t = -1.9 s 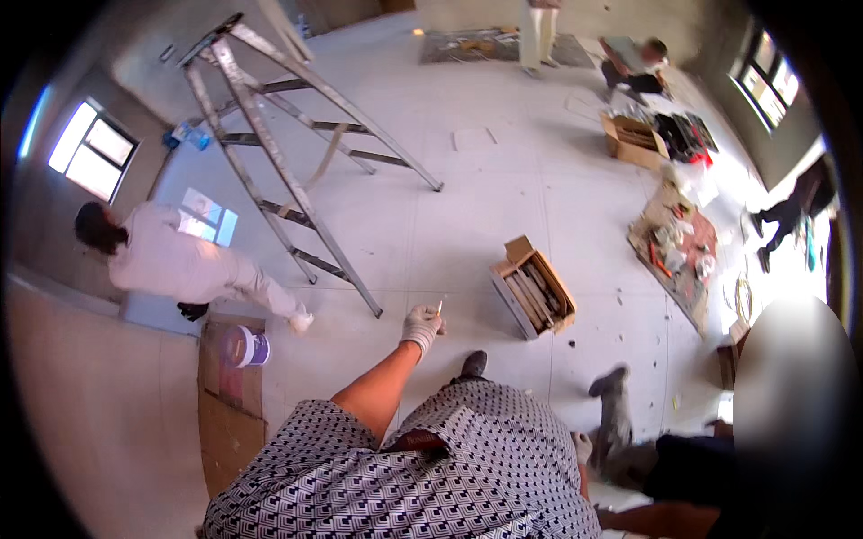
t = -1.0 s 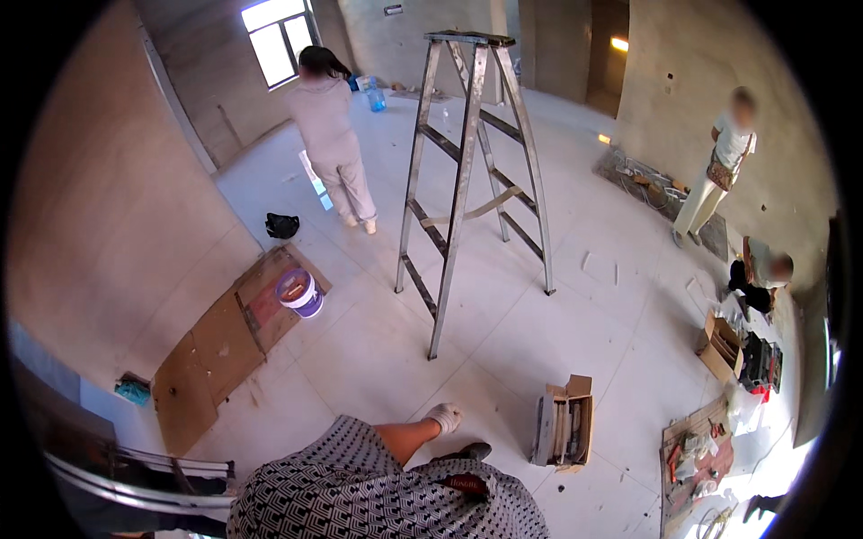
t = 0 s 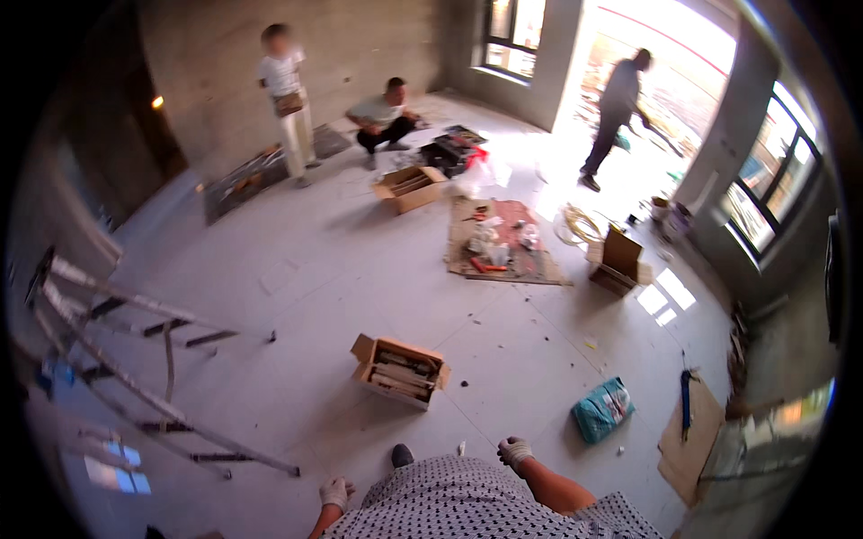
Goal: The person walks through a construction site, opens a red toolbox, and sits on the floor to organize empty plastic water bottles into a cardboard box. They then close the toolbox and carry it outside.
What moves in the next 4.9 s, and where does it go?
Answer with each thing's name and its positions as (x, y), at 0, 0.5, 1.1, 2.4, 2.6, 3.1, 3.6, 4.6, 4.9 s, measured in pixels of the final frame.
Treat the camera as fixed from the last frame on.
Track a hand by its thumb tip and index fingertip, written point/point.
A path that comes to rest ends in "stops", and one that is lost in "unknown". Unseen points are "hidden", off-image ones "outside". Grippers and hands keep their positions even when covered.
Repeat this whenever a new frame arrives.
left hand: (340, 477)/(342, 476) (342, 454)/(344, 452) (367, 453)/(370, 453) (472, 401)/(473, 402) (469, 405)/(469, 405) (530, 421)/(530, 422) (605, 406)/(599, 409) (606, 407)/(603, 407) (596, 383)/(594, 384)
right hand: (501, 442)/(499, 446) (513, 460)/(510, 463) (535, 477)/(532, 481) (518, 536)/(513, 535) (541, 533)/(535, 533) outside outside (698, 459)/(694, 461) (680, 434)/(678, 437)

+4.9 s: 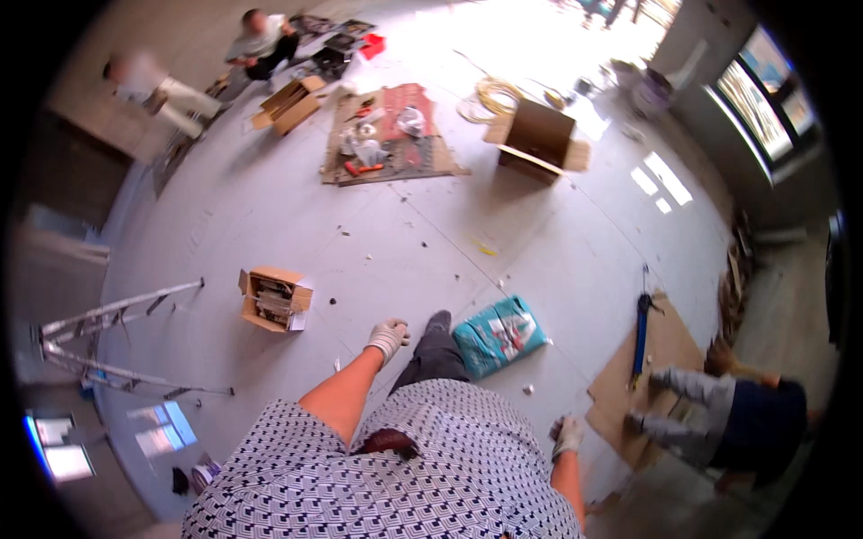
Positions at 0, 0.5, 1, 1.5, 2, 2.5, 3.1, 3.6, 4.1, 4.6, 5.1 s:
left hand: (402, 325)/(407, 324) (360, 289)/(366, 289) (349, 332)/(355, 332) (350, 214)/(356, 218) (364, 172)/(370, 179) (363, 65)/(366, 65) (393, 61)/(394, 64) (383, 31)/(387, 32) (369, 18)/(371, 21) (388, 4)/(390, 8) outside/(358, 3)
right hand: (568, 414)/(563, 417) (547, 307)/(544, 313) (533, 266)/(531, 272) (523, 182)/(523, 186) (492, 88)/(492, 94) (507, 71)/(508, 76) (478, 5)/(478, 8) outside outside outside outside

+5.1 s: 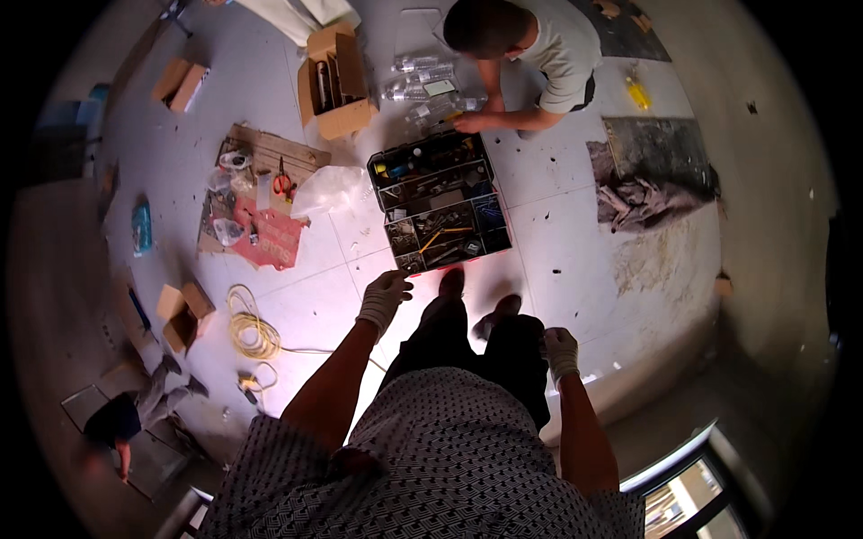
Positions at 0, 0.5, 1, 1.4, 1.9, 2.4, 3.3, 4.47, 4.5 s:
red and black toolbox: (440, 202) (440, 202) (440, 202) (440, 202) (436, 209) (437, 218) stops
left hand: (401, 278)/(407, 274) (413, 338)/(413, 335) (440, 316)/(440, 316) (432, 306)/(435, 307) (445, 276)/(438, 269) (432, 278)/(430, 262) (435, 275)/(440, 271) (430, 274)/(429, 259) (429, 275)/(428, 260)
right hand: (547, 328)/(544, 330) (541, 224)/(543, 228) (525, 205)/(528, 207) (494, 209)/(491, 192) (476, 255)/(460, 239) (481, 264)/(467, 257) stops

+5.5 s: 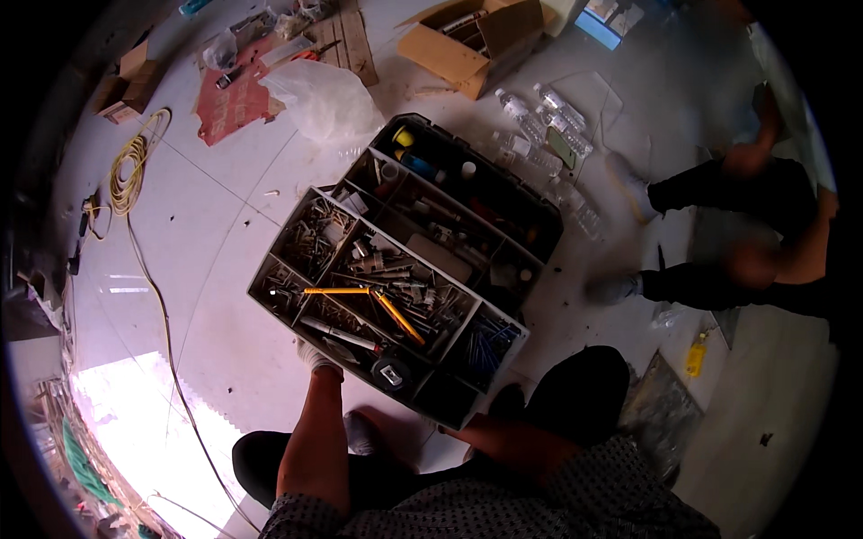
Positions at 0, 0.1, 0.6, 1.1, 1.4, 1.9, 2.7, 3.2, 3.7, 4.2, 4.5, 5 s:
red and black toolbox: (405, 269) (405, 271) (400, 276) (395, 277) (391, 283) (385, 285) (390, 285) (380, 302) (360, 371) (342, 416) (347, 416) (411, 343)
cigarette: hidden hidden hidden hidden hidden hidden hidden hidden (224, 396) (195, 388) (204, 324) (353, 154)
left hand: (299, 321)/(311, 311) (298, 320)/(310, 311) (304, 325)/(286, 319) (297, 337)/(277, 332) (297, 335)/(285, 327) (288, 337)/(277, 333) (289, 338)/(282, 332) (275, 352)/(254, 347) (263, 381)/(229, 371) (251, 382)/(207, 363) (276, 335)/(232, 302) (411, 197)/(384, 150)
right hand: (411, 395)/(412, 391) (411, 395)/(411, 391) (405, 395)/(407, 394) (400, 460)/(405, 452) (498, 210)/(498, 210) (445, 184)/(451, 181) (479, 192)/(487, 187) (532, 283)/(529, 273) (468, 366)/(483, 324) (417, 455)/(423, 412) (434, 469)/(450, 417) (490, 370)/(516, 337)

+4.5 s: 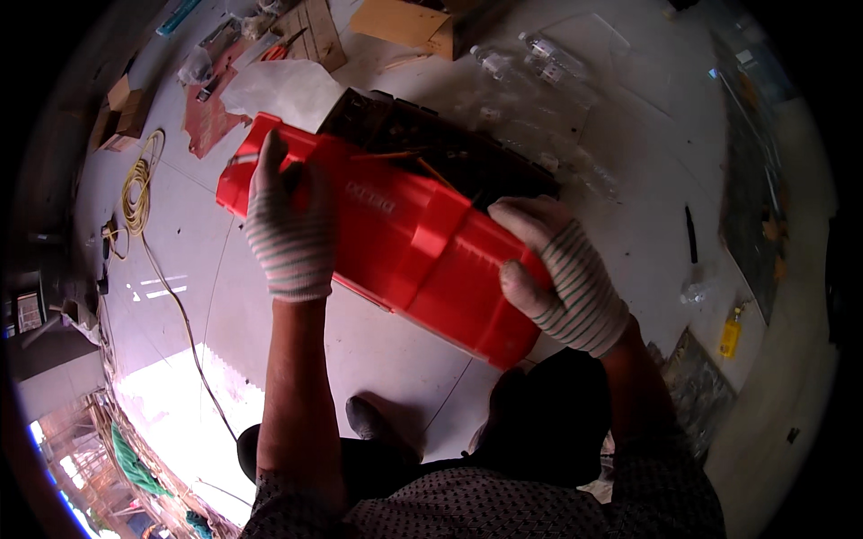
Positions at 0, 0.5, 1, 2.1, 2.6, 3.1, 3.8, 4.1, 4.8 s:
red and black toolbox: (394, 229) (451, 187) (461, 159) (449, 152) (460, 140) (464, 132) (447, 115) (436, 117) (433, 134)
cigarette: (245, 159) (380, 40) hidden (389, 71) (383, 66) (380, 67) (385, 74) (392, 75) (398, 78)
empty clear plastic water bottle: (592, 172) (592, 172) (592, 172) (592, 172) (592, 172) (577, 161) (549, 149) (547, 142) (510, 137)
left hand: (317, 169)/(278, 136) (430, 65)/(402, 42) (398, 154)/(380, 123) (424, 95)/(407, 65) (420, 88)/(407, 60) (413, 91)/(402, 62) (413, 95)/(403, 63) (417, 93)/(408, 63) (423, 97)/(408, 67)
right hand: (504, 280)/(506, 211) (534, 197)/(549, 163) (556, 151)/(558, 140) (557, 164)/(561, 145) (599, 146)/(609, 144) (588, 179)/(589, 171) (553, 171)/(556, 159) (561, 167)/(566, 158) (531, 171)/(540, 149)

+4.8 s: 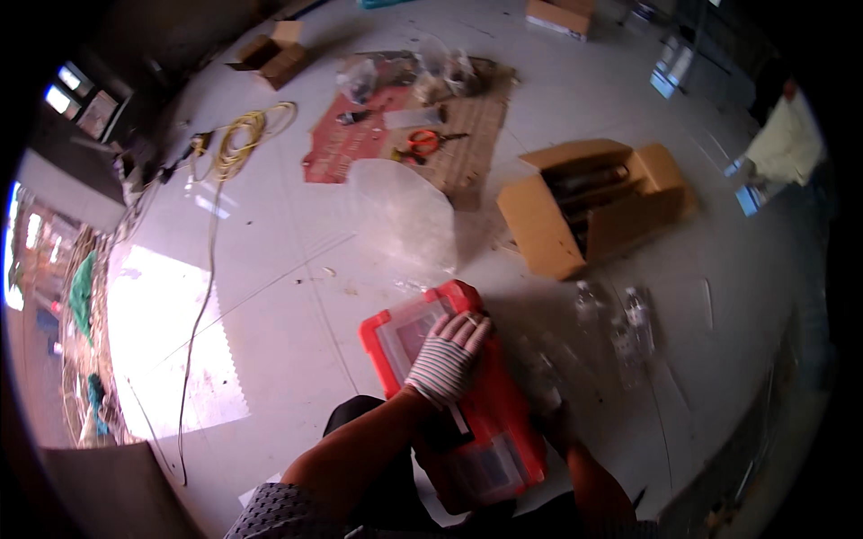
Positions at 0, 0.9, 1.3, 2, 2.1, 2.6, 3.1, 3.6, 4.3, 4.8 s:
red and black toolbox: (456, 398) (465, 395) (468, 400) (454, 404) (447, 407) (440, 408) (449, 411) (444, 409) (451, 411) (452, 412)
empty clear plastic water bottle: (541, 377) (550, 392) (554, 397) (577, 419) stops
left hand: (478, 353)/(488, 319) (475, 344)/(490, 316) (477, 345)/(492, 316) (478, 349)/(494, 323) (473, 355)/(491, 329) (460, 355)/(480, 328) stops
right hand: (532, 415)/(557, 397) (548, 408)/(563, 394) (545, 408)/(558, 394) (519, 420)/(522, 404) (507, 431)/(511, 416) (499, 427)/(491, 426) (516, 432)/(514, 423) (509, 429)/(508, 432) (504, 444)/(508, 437) (508, 441)/(506, 438)

